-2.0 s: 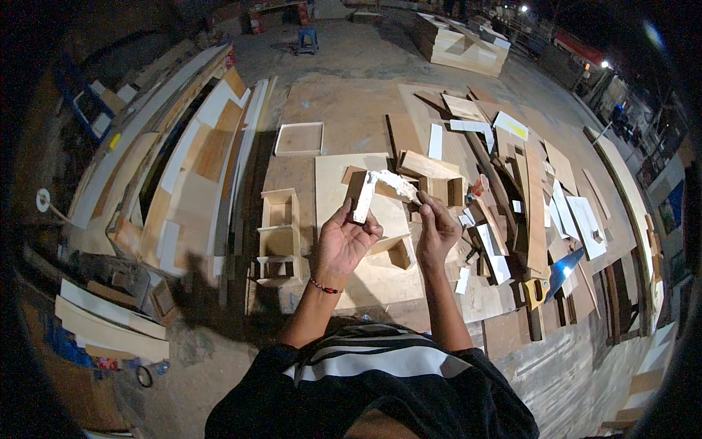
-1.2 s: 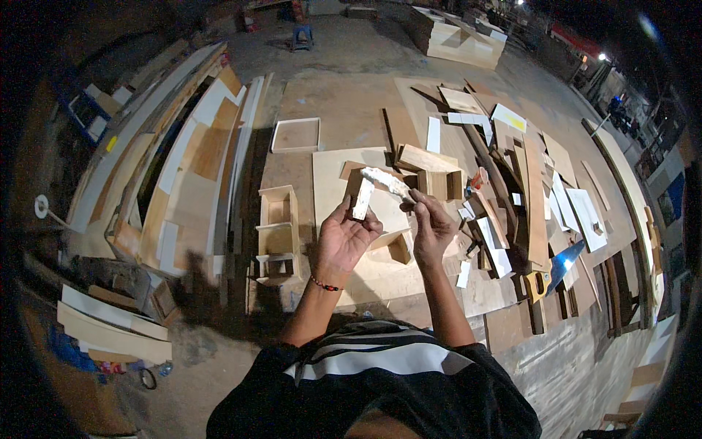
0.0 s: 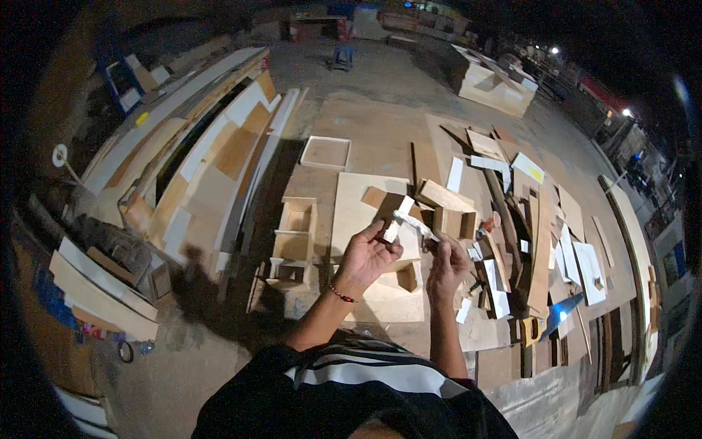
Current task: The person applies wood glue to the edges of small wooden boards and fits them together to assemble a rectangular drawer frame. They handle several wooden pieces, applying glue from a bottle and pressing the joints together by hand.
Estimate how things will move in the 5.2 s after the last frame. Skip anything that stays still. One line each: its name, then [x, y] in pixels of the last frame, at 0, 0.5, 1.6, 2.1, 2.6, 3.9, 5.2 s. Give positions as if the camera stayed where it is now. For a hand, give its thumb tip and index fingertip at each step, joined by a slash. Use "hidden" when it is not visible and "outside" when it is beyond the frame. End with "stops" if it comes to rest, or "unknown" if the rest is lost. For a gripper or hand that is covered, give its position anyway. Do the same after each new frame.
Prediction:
small rectangular wooden block: [396, 216] [393, 216] [394, 219] [396, 224] [393, 216] [389, 217] [478, 255]
glue-covered spreader stick: [418, 225] [417, 221] [430, 214] [421, 212] [399, 243] [411, 240] [501, 250]
left hand: [379, 220]/[387, 219] [374, 218]/[387, 219] [378, 222]/[390, 221] [380, 224]/[392, 225] [375, 224]/[383, 221] [371, 222]/[378, 224] [474, 253]/[474, 256]
right hand: [445, 241]/[440, 233] [442, 238]/[437, 229] [458, 225]/[446, 233] [452, 220]/[440, 225] [428, 244]/[417, 253] [441, 240]/[432, 246] [514, 268]/[503, 267]

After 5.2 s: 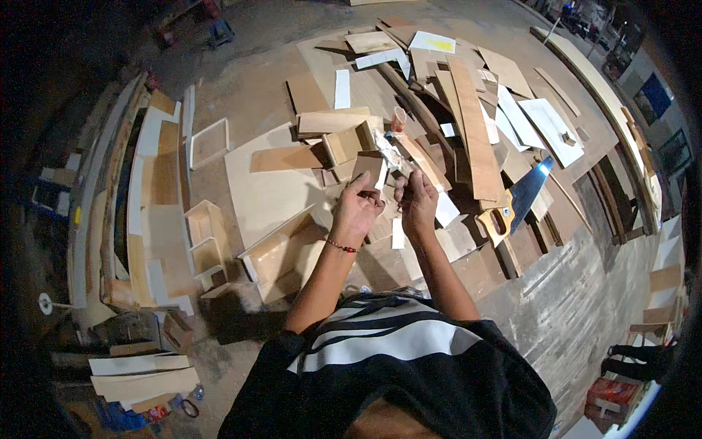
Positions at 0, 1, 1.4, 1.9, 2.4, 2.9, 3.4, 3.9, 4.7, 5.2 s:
small rectangular wooden block: [370, 172] [386, 142] [384, 145] [381, 142] [378, 141] [383, 135] [361, 144] [354, 222] [302, 275] [310, 262]
glue-covered spreader stick: [392, 155] [402, 112] [401, 112] [400, 110] [401, 97] [401, 96] hidden hidden hidden hidden
left hand: [363, 173]/[366, 175] [386, 147]/[385, 152] [384, 149]/[384, 153] [379, 151]/[380, 153] [376, 146]/[377, 148] [381, 143]/[378, 144] [365, 152]/[359, 148] [355, 249]/[345, 235] [287, 309]/[287, 301] [243, 248]/[241, 240]
right hand: [419, 169]/[405, 174] [414, 112]/[415, 112] [406, 103]/[410, 108] [407, 106]/[411, 108] [408, 98]/[410, 102] [400, 109]/[402, 103] [397, 128]/[399, 134] [360, 242]/[363, 238] [308, 287]/[312, 283] [313, 274]/[319, 267]

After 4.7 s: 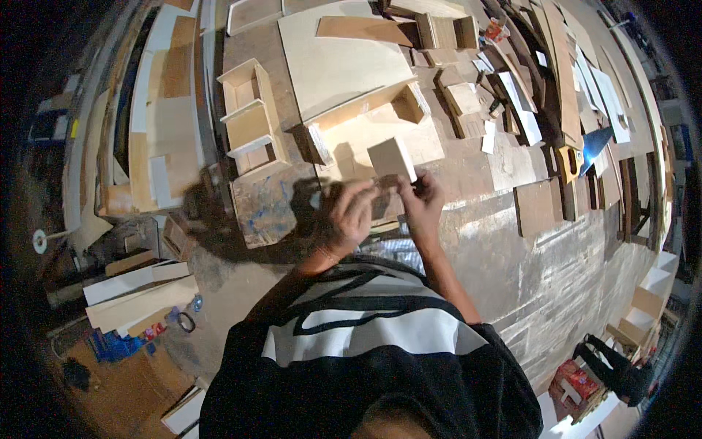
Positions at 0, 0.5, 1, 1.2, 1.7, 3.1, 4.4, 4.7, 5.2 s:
small rectangular wooden block: [392, 160] [397, 147] [375, 131] [374, 128] [371, 124] [373, 124] [366, 126] stops
left hand: [365, 202]/[372, 192] [314, 115]/[312, 105] [372, 97]/[363, 109] [377, 101]/[366, 113] [371, 101]/[357, 117] [366, 100]/[357, 116] [369, 101]/[361, 111] [377, 95]/[366, 88] [322, 175]/[313, 170]
right hand: [400, 177]/[402, 174] [399, 164]/[406, 156] [382, 151]/[392, 139] [380, 150]/[390, 138] [376, 149]/[385, 134] [388, 152]/[389, 145] [380, 151]/[381, 139] [386, 150]/[388, 140] [394, 159]/[393, 147]

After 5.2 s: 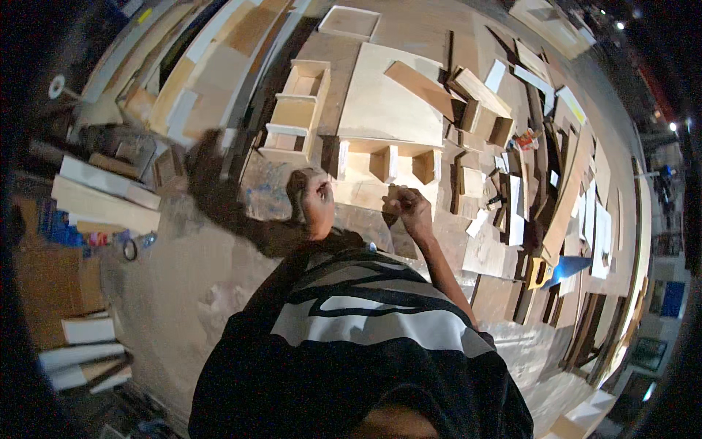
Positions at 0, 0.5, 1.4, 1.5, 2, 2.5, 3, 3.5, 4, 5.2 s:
left hand: [330, 184]/[325, 176] [345, 183]/[333, 177] [348, 178]/[337, 176] [347, 179]/[335, 177] [341, 180]/[331, 178] [338, 182]/[330, 177] [340, 184]/[332, 180] [336, 181]/[330, 179] [365, 196]/[362, 192] [376, 175]/[372, 168]
right hand: [393, 201]/[398, 191] [379, 208]/[378, 199] [355, 190]/[352, 170] [353, 190]/[349, 171] [347, 195]/[348, 172] [355, 197]/[352, 172] [405, 206]/[407, 203] [389, 188]/[392, 179] [394, 191]/[395, 185] [387, 185]/[395, 165]

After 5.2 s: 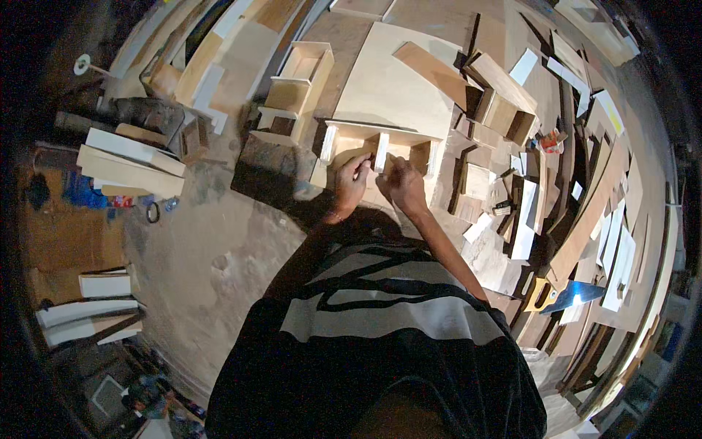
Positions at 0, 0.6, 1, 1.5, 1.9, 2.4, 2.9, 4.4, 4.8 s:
left hand: [370, 159]/[369, 152] [382, 168]/[375, 160] [386, 168]/[379, 159] [388, 170]/[384, 163] [384, 167]/[381, 163] [372, 171]/[370, 162] [377, 169]/[373, 166] [413, 185]/[413, 166] [414, 176]/[412, 155]
right hand: [381, 171]/[394, 151] [388, 149]/[390, 151] [389, 148]/[394, 150] [388, 147]/[396, 149] [395, 150]/[392, 153] [385, 176]/[387, 170] [386, 173]/[388, 171] [429, 188]/[437, 176] [424, 182]/[429, 172]

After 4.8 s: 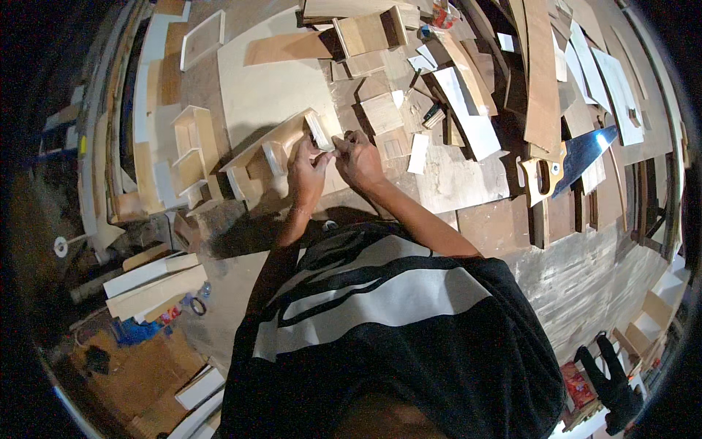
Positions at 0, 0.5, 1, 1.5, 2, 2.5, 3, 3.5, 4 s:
long thin plywood board: [288, 47] [288, 47] [288, 47] [288, 47] [288, 47] [288, 47] [288, 47] [286, 50] [244, 113]
left hand: [329, 154]/[314, 137] [331, 152]/[318, 144] [335, 152]/[315, 135] [330, 152]/[325, 144] [332, 153]/[323, 141] [344, 162]/[338, 152] [250, 102]/[244, 95] [223, 128]/[220, 123] [188, 170]/[211, 155]
right hand: [339, 152]/[337, 140] [340, 151]/[339, 144] [342, 149]/[334, 126] [339, 149]/[331, 129] [338, 149]/[334, 128] [362, 142]/[356, 126] [312, 61]/[312, 42] [322, 49]/[313, 30] [316, 93]/[296, 85]

